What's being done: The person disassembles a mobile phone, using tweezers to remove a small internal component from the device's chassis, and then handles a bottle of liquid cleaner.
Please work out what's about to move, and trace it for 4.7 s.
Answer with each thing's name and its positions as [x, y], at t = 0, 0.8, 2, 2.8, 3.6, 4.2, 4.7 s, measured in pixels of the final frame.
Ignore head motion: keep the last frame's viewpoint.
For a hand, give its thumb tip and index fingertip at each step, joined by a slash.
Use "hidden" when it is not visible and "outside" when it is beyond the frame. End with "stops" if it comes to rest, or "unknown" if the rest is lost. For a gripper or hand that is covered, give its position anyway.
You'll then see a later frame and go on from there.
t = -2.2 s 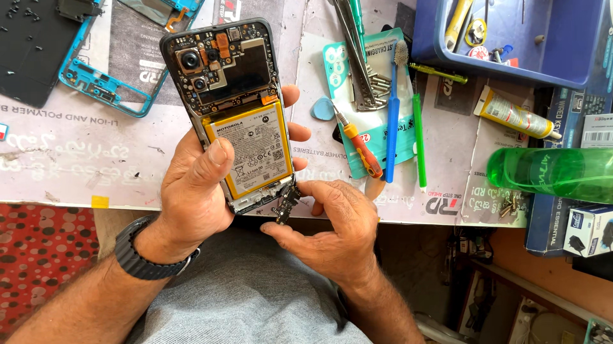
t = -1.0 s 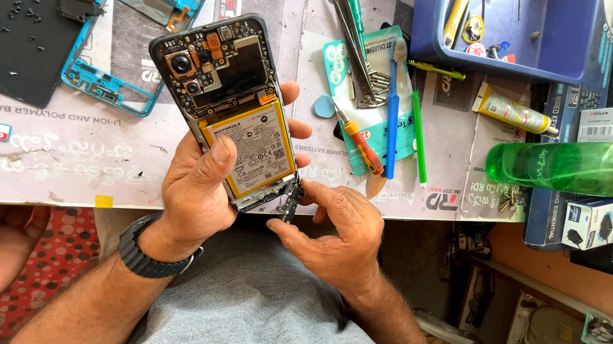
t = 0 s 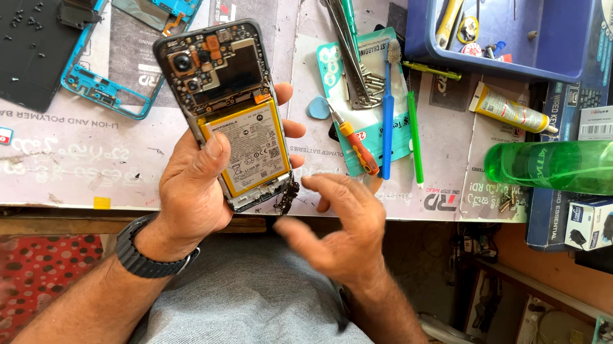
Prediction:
opened phone with yellow-edged battery: [230, 117] [223, 130] [206, 139] [218, 135] [220, 139] stops
small black circuit board: [286, 197] [280, 217] [251, 230] [256, 228] [253, 232] stops
black tweezers: [346, 53] [346, 53] [368, 98] [323, 224] stops
left hand: [213, 141]/[260, 91] [204, 144]/[255, 91] [172, 148]/[239, 105] [181, 151]/[253, 107] [182, 159]/[257, 113] [182, 163]/[259, 115] [181, 160]/[260, 117]
right hand: [283, 221]/[309, 180] [447, 148]/[453, 138] [395, 148]/[382, 103] [337, 232]/[335, 227] [331, 230]/[332, 224] stops

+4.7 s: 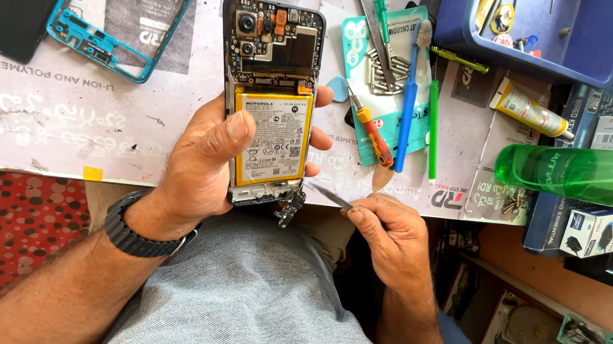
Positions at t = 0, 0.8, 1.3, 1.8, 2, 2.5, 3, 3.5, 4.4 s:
opened phone with yellow-edged battery: [272, 101] [270, 100] [273, 112] [272, 120] [272, 118] [285, 130] [281, 127] [277, 128] [282, 133]
small black circuit board: [290, 207] [290, 212] [295, 218] [291, 209] [292, 213] [307, 238] [306, 233] [302, 230] [306, 232]
black tweezers: [343, 204] [351, 209] [375, 194] [370, 183] [376, 186] [381, 220] [380, 212] stops
left hand: [236, 118]/[307, 84] [230, 105]/[303, 76] [237, 94]/[307, 76] [236, 90]/[302, 79] [236, 80]/[306, 74] [244, 132]/[317, 93] [239, 120]/[311, 94] [236, 123]/[311, 98] [248, 133]/[313, 100]
right hand: [352, 212]/[349, 210] [361, 214]/[351, 207] [371, 204]/[360, 188] [359, 188]/[348, 179] [365, 190]/[359, 166] [383, 217]/[380, 185] [391, 219]/[384, 189] stops

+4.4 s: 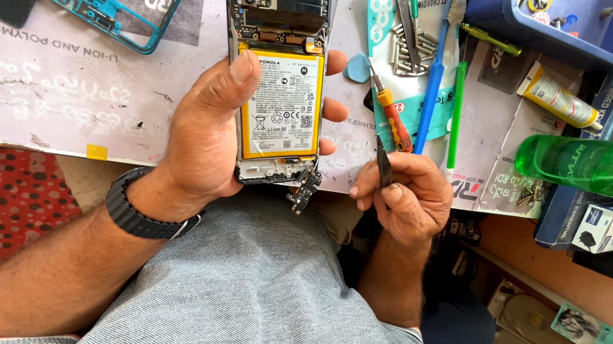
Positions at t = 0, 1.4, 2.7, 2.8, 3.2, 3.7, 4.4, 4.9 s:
opened phone with yellow-edged battery: [280, 76] [276, 71] [275, 57] [281, 57] [288, 68] [301, 74] [292, 74] [292, 74]
small black circuit board: [305, 191] [303, 193] [290, 183] [295, 181] [283, 180] [287, 178] [289, 168] [286, 166]
black tweezers: [385, 172] [381, 172] [349, 192] [351, 194] [351, 193] [353, 195] [340, 185] [334, 202]
left hand: [237, 65]/[316, 44] [233, 57]/[316, 48] [284, 68]/[308, 51] [294, 67]/[311, 50] [294, 79]/[269, 64] [293, 89]/[244, 50] [287, 201]/[275, 166] [275, 191]/[281, 156]
right hand: [397, 189]/[387, 158] [393, 191]/[386, 160] [359, 210]/[355, 183] [358, 213]/[352, 186] [359, 213]/[354, 184] [357, 211]/[360, 183] [344, 202]/[346, 176] [334, 214]/[341, 190]

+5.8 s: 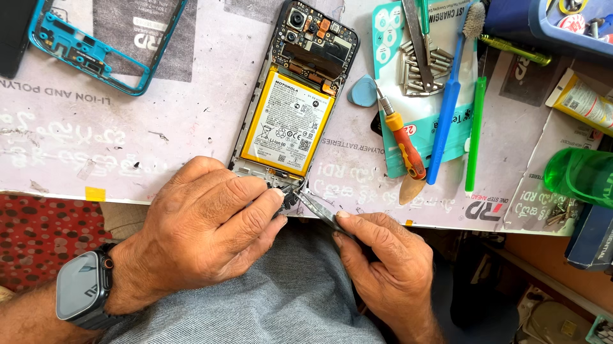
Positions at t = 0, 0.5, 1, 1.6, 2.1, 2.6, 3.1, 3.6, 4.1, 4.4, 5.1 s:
black tweezers: [335, 222] [334, 221] [332, 221] [332, 221] [325, 228] [319, 226] stops
right hand: [336, 236]/[343, 214] [335, 235]/[345, 213] [332, 234]/[342, 213] [331, 235]/[341, 212] [326, 236]/[329, 212] [326, 241]/[324, 222] stops

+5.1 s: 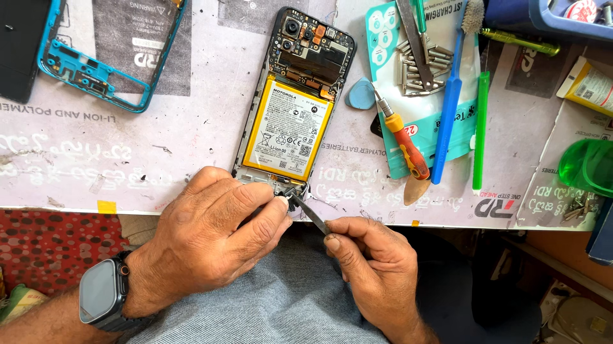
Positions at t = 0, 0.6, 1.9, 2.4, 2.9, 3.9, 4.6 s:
small black circuit board: [291, 203] [278, 207] [341, 199] [404, 222] [517, 262] [494, 299] [442, 264]
black tweezers: [325, 229] [336, 243] [362, 155] [357, 133] stops
left hand: [285, 228]/[284, 208] [272, 226]/[266, 211] [316, 237]/[320, 208] [385, 227]/[397, 217] [397, 252]/[409, 221] [485, 305]/[500, 290] [425, 278]/[442, 247]
right hand: [330, 242]/[329, 226] [347, 254]/[350, 237] [352, 190]/[378, 172] [404, 226]/[412, 211] [522, 282]/[530, 278] [494, 307]/[497, 304] [449, 271]/[463, 253]

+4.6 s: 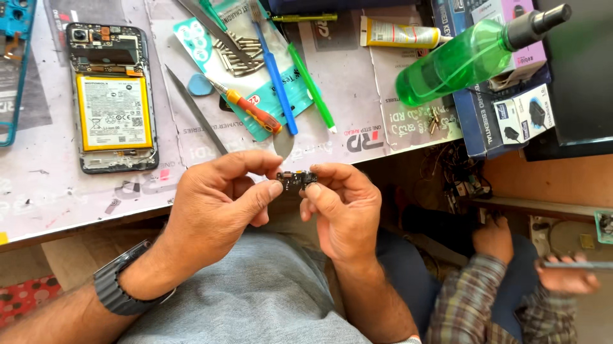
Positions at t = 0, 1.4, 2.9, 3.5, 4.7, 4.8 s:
small black circuit board: [296, 180] [248, 196] [209, 200] [214, 171] [200, 183] [200, 185]
left hand: [275, 188]/[281, 163] [230, 203]/[232, 186] [182, 215]/[180, 197] [116, 191]/[97, 167] [168, 196]/[162, 179] [166, 198]/[162, 183]
right hand: [314, 188]/[317, 170] [265, 207]/[267, 185] [233, 206]/[234, 187] [232, 179]/[236, 180] [218, 188]/[225, 187] [216, 188]/[225, 188]

